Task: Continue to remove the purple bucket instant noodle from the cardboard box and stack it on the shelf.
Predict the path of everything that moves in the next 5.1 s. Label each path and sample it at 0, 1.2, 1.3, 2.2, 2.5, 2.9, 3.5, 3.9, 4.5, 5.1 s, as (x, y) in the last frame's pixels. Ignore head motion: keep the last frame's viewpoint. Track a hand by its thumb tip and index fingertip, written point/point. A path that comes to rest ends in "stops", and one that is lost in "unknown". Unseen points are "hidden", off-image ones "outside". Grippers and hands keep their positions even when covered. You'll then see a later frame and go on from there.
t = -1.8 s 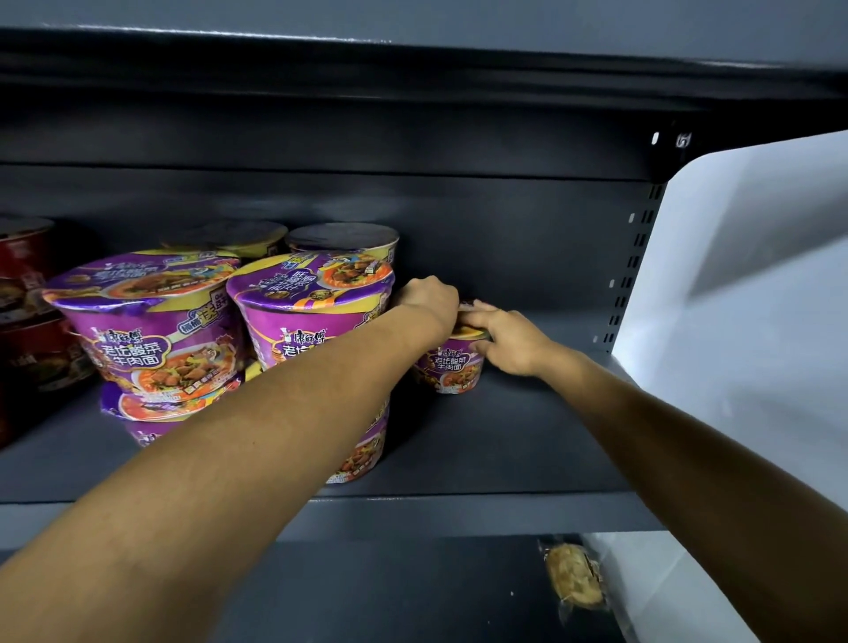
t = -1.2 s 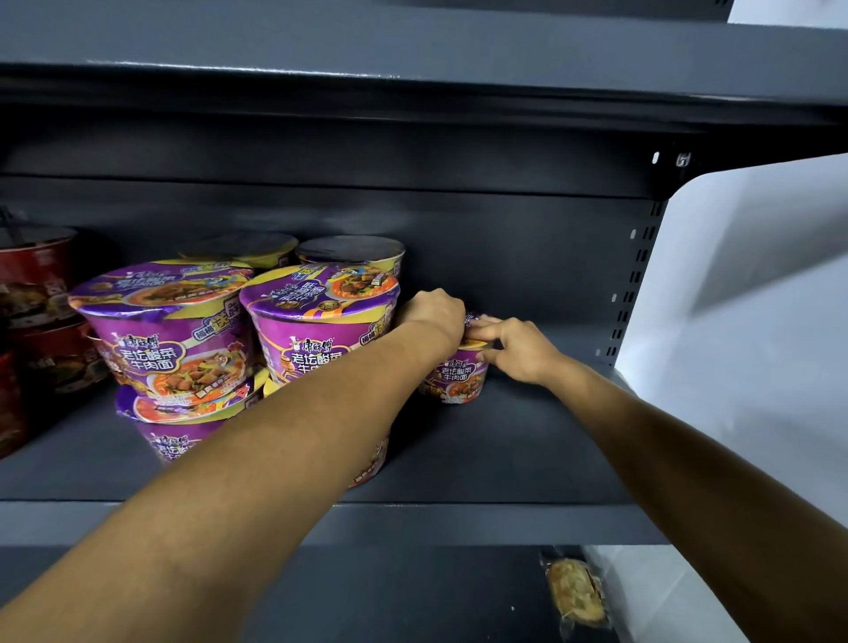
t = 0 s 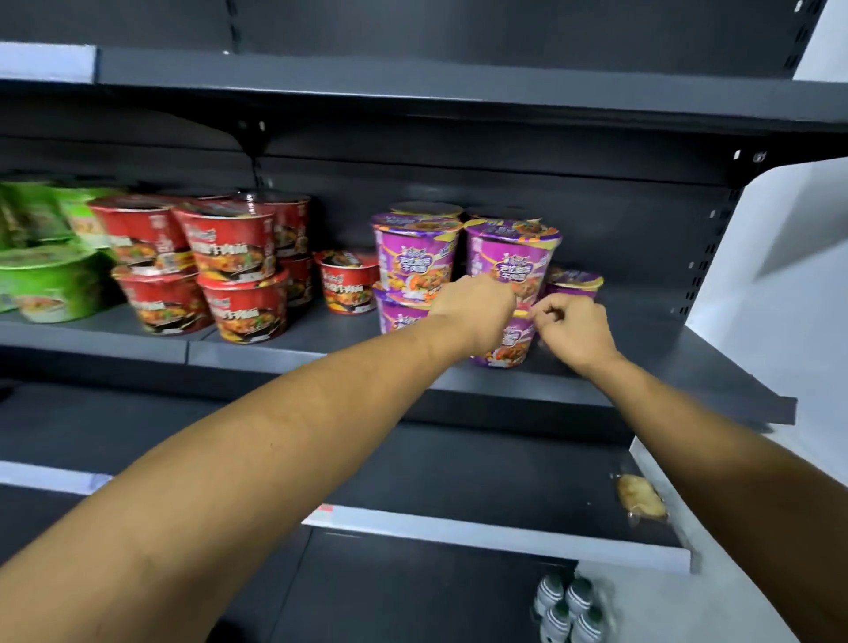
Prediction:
left hand: (491, 313)/(498, 311) (122, 433)/(105, 445) (106, 445)/(98, 455) outside outside outside outside outside outside outside
right hand: (541, 315)/(527, 323) (124, 433)/(126, 444) (112, 442)/(116, 452) outside outside outside outside outside outside/(54, 582) outside/(3, 526)

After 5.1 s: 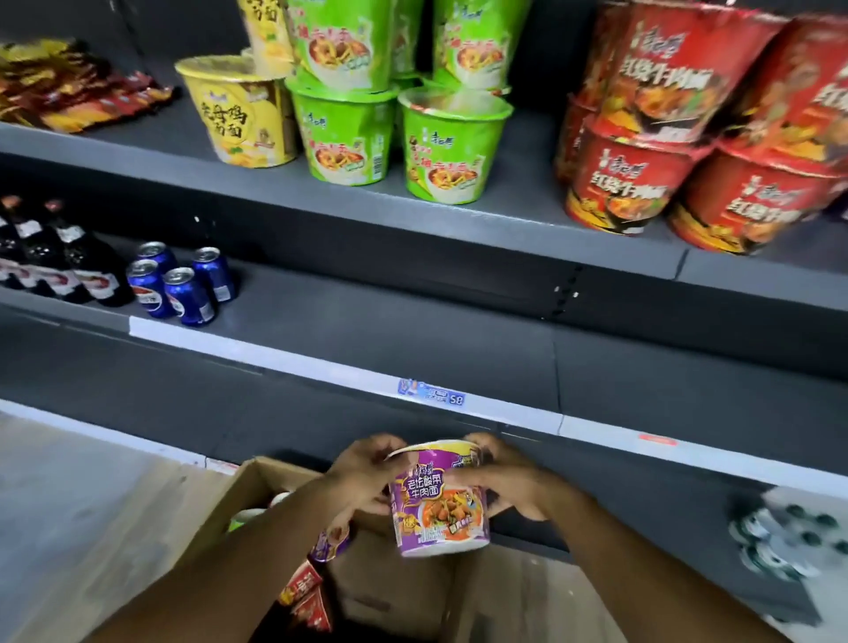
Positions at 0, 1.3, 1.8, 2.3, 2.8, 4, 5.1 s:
purple instant noodle bucket: (439, 499) outside outside outside outside outside outside
left hand: (415, 454)/(411, 458) outside outside outside outside outside outside
right hand: (441, 480)/(451, 447) outside outside outside outside outside outside

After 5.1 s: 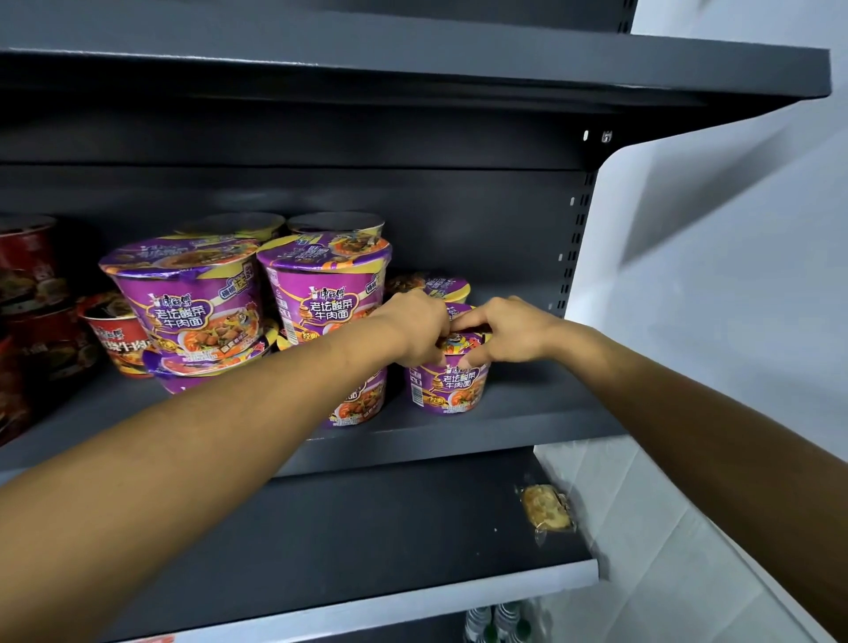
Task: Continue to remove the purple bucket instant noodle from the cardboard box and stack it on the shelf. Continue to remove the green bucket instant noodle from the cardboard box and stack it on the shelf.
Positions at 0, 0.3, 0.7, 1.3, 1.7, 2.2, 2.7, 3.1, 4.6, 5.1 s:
left hand: (449, 356)/(447, 333) (447, 354)/(448, 330) (446, 358)/(449, 326) (400, 364)/(408, 338) (131, 499)/(156, 487) outside outside outside outside outside
right hand: (457, 364)/(439, 331) (455, 363)/(440, 329) (455, 367)/(438, 328) (421, 353)/(407, 344) (150, 510)/(141, 509) outside outside outside outside outside

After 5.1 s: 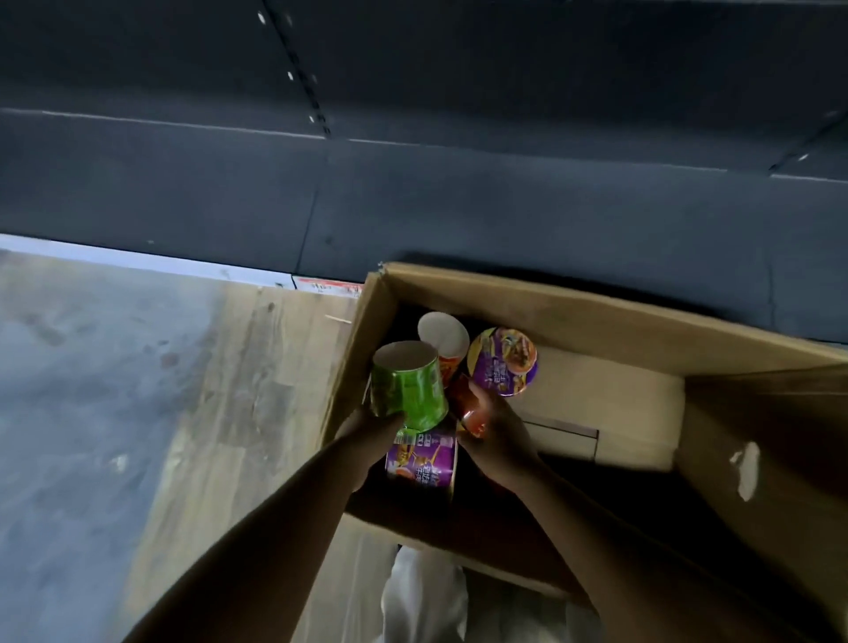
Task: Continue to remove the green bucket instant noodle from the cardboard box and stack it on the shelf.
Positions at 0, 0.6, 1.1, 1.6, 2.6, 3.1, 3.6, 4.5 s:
green instant noodle bucket: (408, 387) (404, 388) (453, 410) (784, 340) hidden hidden hidden hidden
left hand: (404, 411)/(389, 416) (397, 402)/(396, 403) (443, 401)/(429, 375) (732, 241)/(708, 234) unknown
right hand: (450, 426)/(463, 380) (407, 430)/(411, 341) (479, 382)/(474, 359) outside unknown

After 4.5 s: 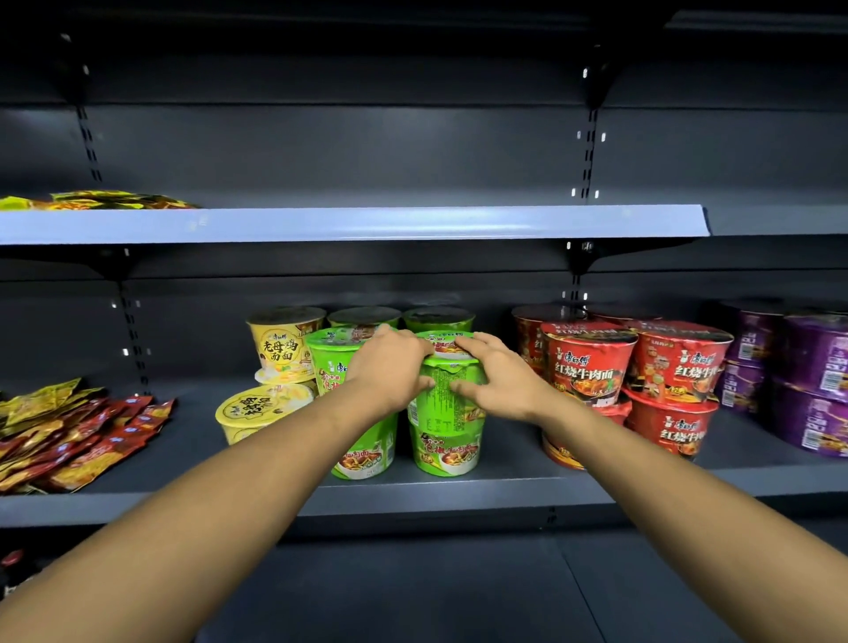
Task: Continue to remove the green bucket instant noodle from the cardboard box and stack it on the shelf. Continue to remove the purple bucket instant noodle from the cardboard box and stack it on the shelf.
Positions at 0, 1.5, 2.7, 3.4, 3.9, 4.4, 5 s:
left hand: (437, 375)/(433, 339) (430, 362)/(435, 328) (398, 429)/(413, 410) outside outside outside outside
right hand: (450, 385)/(460, 335) (465, 362)/(459, 333) (488, 413)/(489, 413) outside outside outside outside

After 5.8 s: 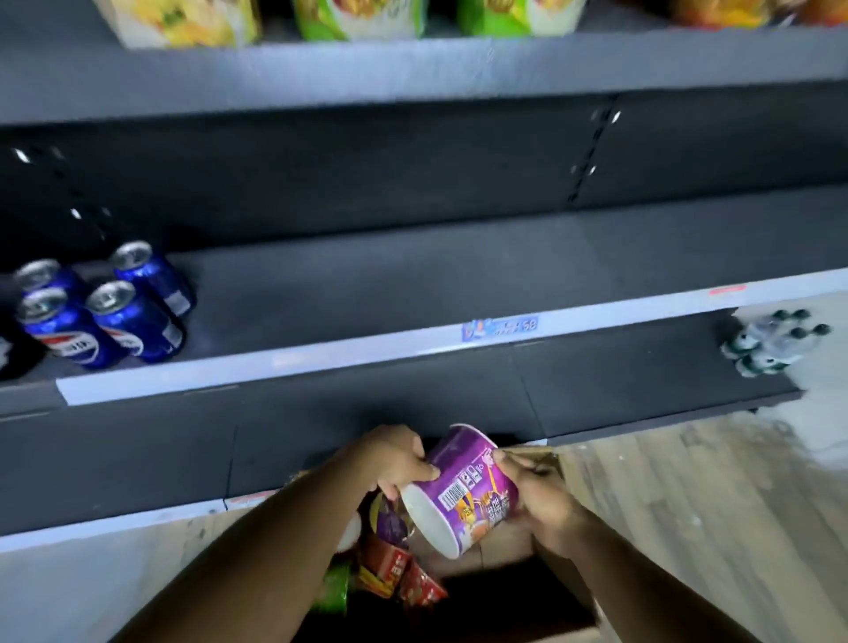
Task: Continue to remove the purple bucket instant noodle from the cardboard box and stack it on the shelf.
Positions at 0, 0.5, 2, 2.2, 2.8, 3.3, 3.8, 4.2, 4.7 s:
purple instant noodle bucket: (460, 491) (733, 371) outside outside outside outside outside outside outside
left hand: (442, 470)/(424, 468) (772, 328)/(686, 257) outside outside outside outside outside outside outside
right hand: (490, 456)/(482, 470) (805, 309)/(756, 323) outside outside outside outside outside outside outside

